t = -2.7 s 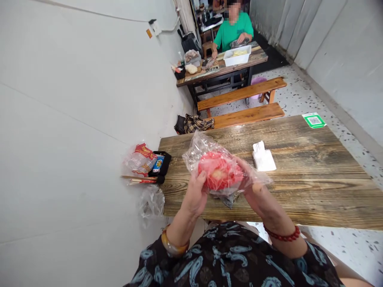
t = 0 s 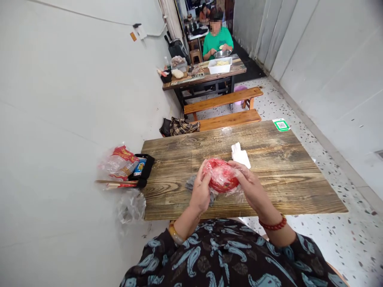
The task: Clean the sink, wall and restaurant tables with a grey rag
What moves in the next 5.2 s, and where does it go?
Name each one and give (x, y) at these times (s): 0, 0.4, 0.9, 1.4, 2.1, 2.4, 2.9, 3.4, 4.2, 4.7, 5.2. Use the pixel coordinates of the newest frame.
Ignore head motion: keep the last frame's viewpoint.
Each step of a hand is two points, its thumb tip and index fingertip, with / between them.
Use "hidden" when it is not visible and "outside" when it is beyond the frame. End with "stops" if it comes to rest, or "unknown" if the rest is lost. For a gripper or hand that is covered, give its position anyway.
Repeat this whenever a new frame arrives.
apple in red foam net and plastic wrap: (220, 175) (220, 175) (224, 176) (230, 176) (224, 177) (225, 178) (218, 179) (190, 190) (133, 182) (129, 170) (133, 169)
left hand: (212, 171)/(208, 161) (212, 167)/(215, 160) (219, 168)/(217, 161) (237, 186)/(221, 159) (222, 172)/(220, 163) (219, 173)/(221, 167) (215, 177)/(215, 166) (181, 192)/(184, 175) (102, 215)/(116, 208) (102, 233)/(116, 229) (115, 231)/(123, 228)
right hand: (233, 170)/(229, 164) (227, 175)/(227, 165) (236, 178)/(228, 163) (237, 171)/(230, 164) (239, 181)/(229, 161) (238, 176)/(229, 162) (227, 166)/(220, 162) (193, 175)/(190, 173) (127, 182)/(134, 180) (127, 176)/(129, 163) (129, 166)/(134, 161)

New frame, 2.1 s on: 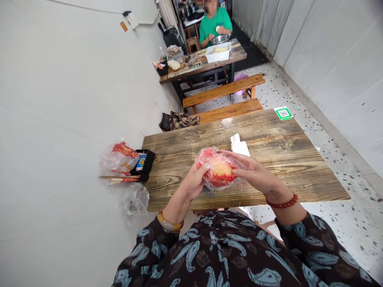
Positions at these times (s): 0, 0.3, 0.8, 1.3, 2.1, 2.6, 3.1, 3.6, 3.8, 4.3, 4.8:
apple in red foam net and plastic wrap: (218, 169) (218, 170) (212, 171) (186, 182) (132, 177) (129, 166) (133, 165) (133, 164) (132, 163) (134, 160) (138, 160)
left hand: (214, 164)/(214, 154) (211, 164)/(214, 159) (207, 168)/(209, 158) (174, 185)/(179, 168) (105, 208)/(118, 202) (107, 225)/(121, 221) (119, 223)/(126, 220) (118, 227)/(124, 226) (120, 225)/(127, 224) (125, 220)/(130, 220) (130, 211)/(116, 211)
right hand: (231, 172)/(222, 152) (230, 166)/(221, 153) (219, 158)/(213, 153) (187, 168)/(185, 166) (126, 178)/(133, 175) (127, 171)/(129, 159) (129, 162)/(133, 157) (129, 169)/(138, 155) (130, 170)/(135, 157) (131, 156)/(139, 154) (191, 188)/(192, 173)

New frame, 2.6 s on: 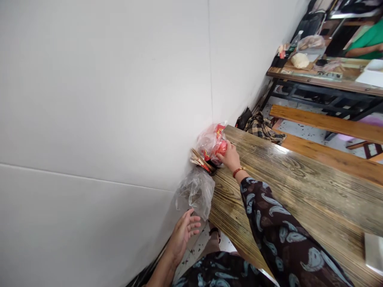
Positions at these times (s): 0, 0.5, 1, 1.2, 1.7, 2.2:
apple in red foam net and plastic wrap: (220, 148) (223, 151) (227, 150) (224, 148) (226, 144) (230, 148)
left hand: (190, 212)/(194, 210) (198, 216)/(200, 215) (191, 217)/(193, 217) (192, 215)/(194, 215) (199, 213)/(200, 214) (201, 202)/(185, 187)
right hand: (218, 155)/(226, 142) (225, 147)/(229, 142) (227, 157)/(238, 145) (222, 157)/(234, 144) (232, 140)/(235, 142) (299, 247)/(311, 228)

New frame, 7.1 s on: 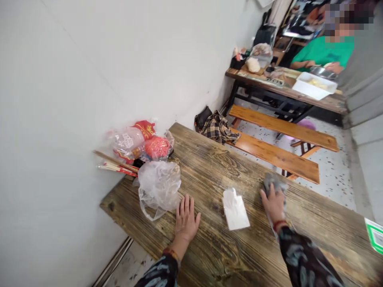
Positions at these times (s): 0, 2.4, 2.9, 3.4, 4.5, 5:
grey rag: (275, 188) hidden hidden hidden hidden outside

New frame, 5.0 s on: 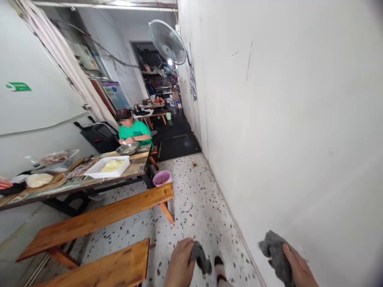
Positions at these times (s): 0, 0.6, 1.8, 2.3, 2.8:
grey rag: (220, 261) (175, 155) (174, 118) (171, 113) (168, 108)
left hand: (197, 259)/(201, 252) (174, 155)/(176, 157) unknown

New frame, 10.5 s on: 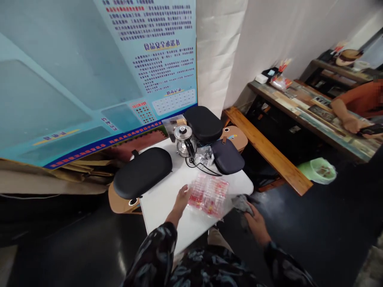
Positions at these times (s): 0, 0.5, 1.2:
grey rag: (242, 206) (178, 213) (246, 193)
clear plastic packet with red print: (208, 195) (159, 221) (162, 211)
left hand: (191, 189)/(188, 186) (148, 226)/(142, 230) (140, 228)/(135, 228)
right hand: (245, 212)/(244, 202) (191, 218)/(180, 206) (243, 208)/(242, 197)

